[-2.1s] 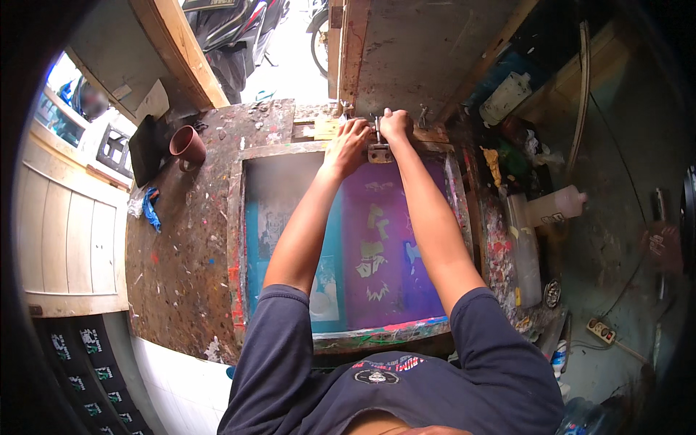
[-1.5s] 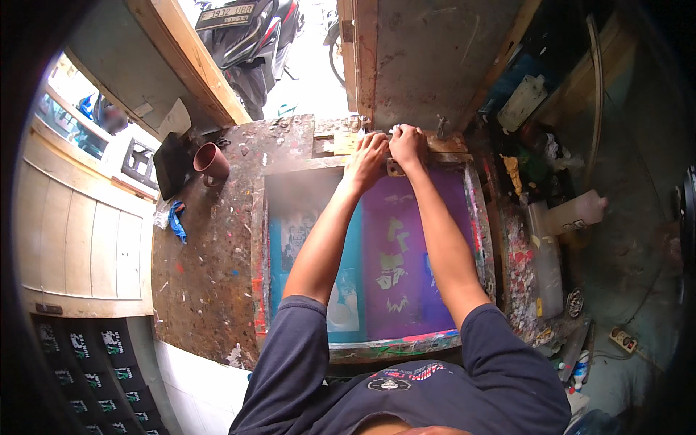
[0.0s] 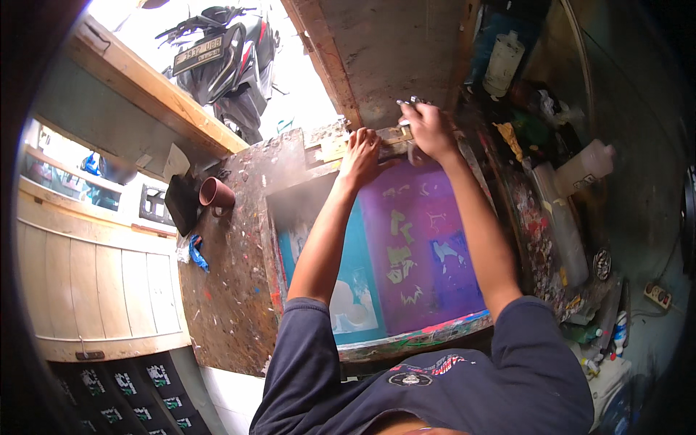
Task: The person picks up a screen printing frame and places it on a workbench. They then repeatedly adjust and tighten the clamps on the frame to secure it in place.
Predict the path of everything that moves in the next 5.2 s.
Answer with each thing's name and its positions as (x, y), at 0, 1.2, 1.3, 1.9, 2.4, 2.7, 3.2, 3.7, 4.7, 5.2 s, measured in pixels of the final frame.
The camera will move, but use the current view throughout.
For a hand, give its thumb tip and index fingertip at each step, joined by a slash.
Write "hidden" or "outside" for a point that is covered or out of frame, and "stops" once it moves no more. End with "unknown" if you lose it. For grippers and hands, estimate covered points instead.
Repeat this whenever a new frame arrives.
wooden screen printing frame with teal and purple mesh: (375, 241) (375, 241) (375, 241) (375, 241) (375, 241) (375, 241) (375, 241) (375, 241) (381, 255) (380, 251)
metal hinge clamp with wing screw: (414, 133) (492, 215) (491, 215) (491, 215) (538, 214) (533, 209) hidden hidden (535, 223) (535, 223)
left hand: (398, 164)/(378, 138) (409, 157)/(387, 141) (409, 157)/(387, 141) (403, 160)/(382, 140) (390, 161)/(353, 134) (377, 147)/(349, 136) (363, 131)/(350, 131) (364, 132)/(354, 129) (295, 304)/(264, 288) (293, 307)/(266, 287)
right hand: (405, 108)/(408, 122) (504, 187)/(490, 196) (504, 187)/(491, 195) (511, 186)/(498, 193) (535, 202)/(539, 212) (531, 203)/(538, 210) (399, 129)/(419, 127) (342, 121)/(360, 116) (499, 275)/(512, 247) (499, 275)/(510, 246)

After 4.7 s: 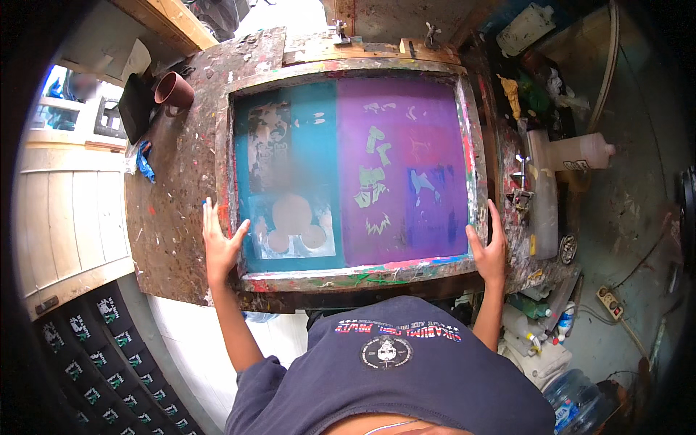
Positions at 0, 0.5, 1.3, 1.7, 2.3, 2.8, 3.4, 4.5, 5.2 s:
metal hinge clamp with wing screw: (521, 183) (521, 183) (521, 183) (521, 183) (521, 183) (522, 176) (479, 108) (383, 56) (387, 63)
left hand: (244, 221)/(212, 201) (241, 224)/(215, 199) (241, 223)/(214, 196) (242, 223)/(216, 196) (268, 159)/(242, 127) (376, 77)/(370, 51) (381, 79)/(370, 54) (378, 83)/(373, 45) (373, 74)/(378, 51)
right hand: (474, 224)/(493, 200) (472, 224)/(489, 198) (472, 223)/(488, 196) (473, 222)/(489, 195) (500, 207)/(515, 191) (519, 179)/(525, 183) (478, 110)/(481, 116) (381, 46)/(390, 51) (386, 30)/(394, 38)

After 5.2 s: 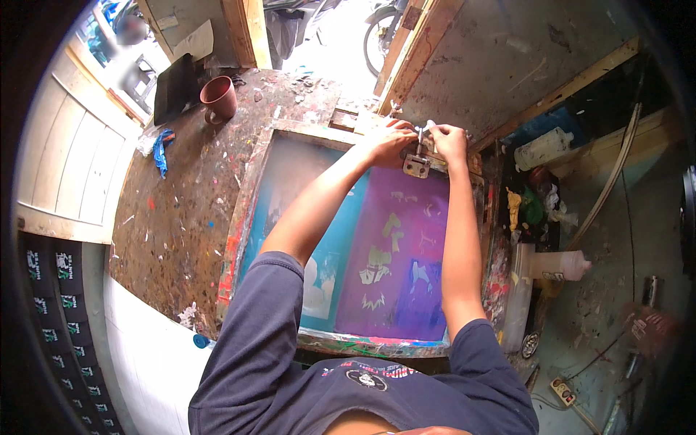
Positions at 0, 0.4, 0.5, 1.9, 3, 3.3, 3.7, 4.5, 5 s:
right hand: (429, 123)/(432, 132) (417, 130)/(422, 141) (416, 130)/(420, 141) (412, 127)/(423, 137) (409, 124)/(419, 137) (405, 128)/(417, 140) (405, 128)/(419, 138) (414, 128)/(423, 123) (408, 129)/(420, 133)

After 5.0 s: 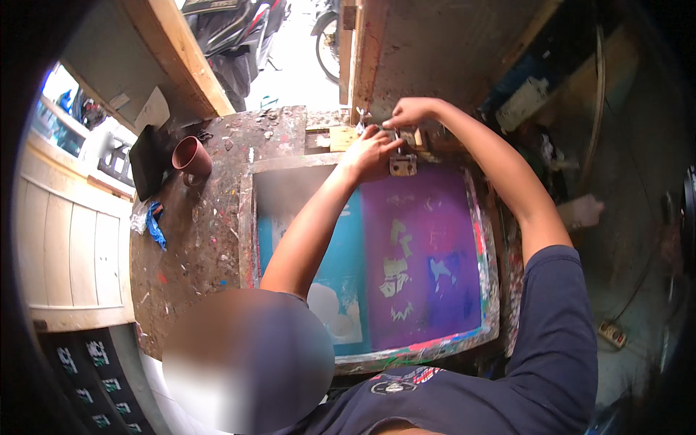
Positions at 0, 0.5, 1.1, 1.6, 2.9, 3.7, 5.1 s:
wooden screen printing frame with teal and purple mesh: (370, 257) (370, 257) (370, 257) (370, 257) (370, 257) (369, 259) (368, 272)
left hand: (386, 167)/(399, 141) (384, 167)/(400, 144) (383, 165)/(401, 143) (386, 165)/(401, 144) (389, 160)/(403, 142) (260, 323)/(231, 320) (261, 320)/(241, 319)
right hand: (384, 129)/(398, 129) (390, 123)/(406, 137) (380, 127)/(410, 131) (388, 129)/(403, 122) (390, 130)/(401, 119) (478, 312)/(491, 299) (486, 275)/(495, 260)

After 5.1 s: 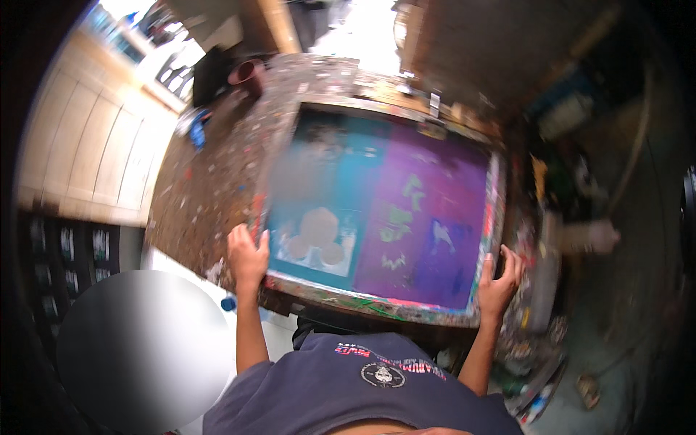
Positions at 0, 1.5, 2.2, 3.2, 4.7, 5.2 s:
crumpled blue rag with clear plastic: (196, 127) (150, 319) (188, 356) (188, 352) (227, 144) (220, 144)
left hand: (266, 232)/(247, 227) (275, 200)/(263, 193) (280, 215)/(270, 207) (273, 219)/(263, 212) (283, 229)/(269, 227) (272, 235)/(256, 226)
right hand: (488, 257)/(501, 247) (150, 307)/(155, 307) (180, 347)/(192, 350) (180, 342)/(191, 342) (215, 127)/(225, 127) (379, 69)/(388, 65)

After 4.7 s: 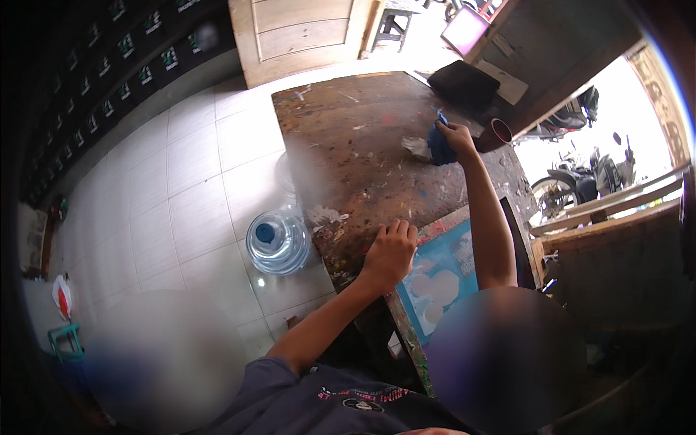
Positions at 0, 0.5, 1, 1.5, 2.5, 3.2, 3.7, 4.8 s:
metal hinge clamp with wing screw: (549, 287) (549, 287) (538, 290) (535, 292) (535, 294) (540, 298) hidden hidden
left hand: (412, 249)/(407, 237) (408, 246)/(405, 227) (465, 273)/(482, 251) (520, 288)/(544, 288) (526, 287)/(541, 292) (533, 296)/(540, 296) (541, 293)/(545, 293) (544, 305)/(544, 306)
right hand: (437, 121)/(436, 128) (555, 236)/(557, 237) (548, 274)/(539, 278) (547, 277)/(534, 277) (549, 278)/(540, 283) (555, 278)/(552, 286) (551, 275)/(553, 284) (555, 289)/(558, 297)

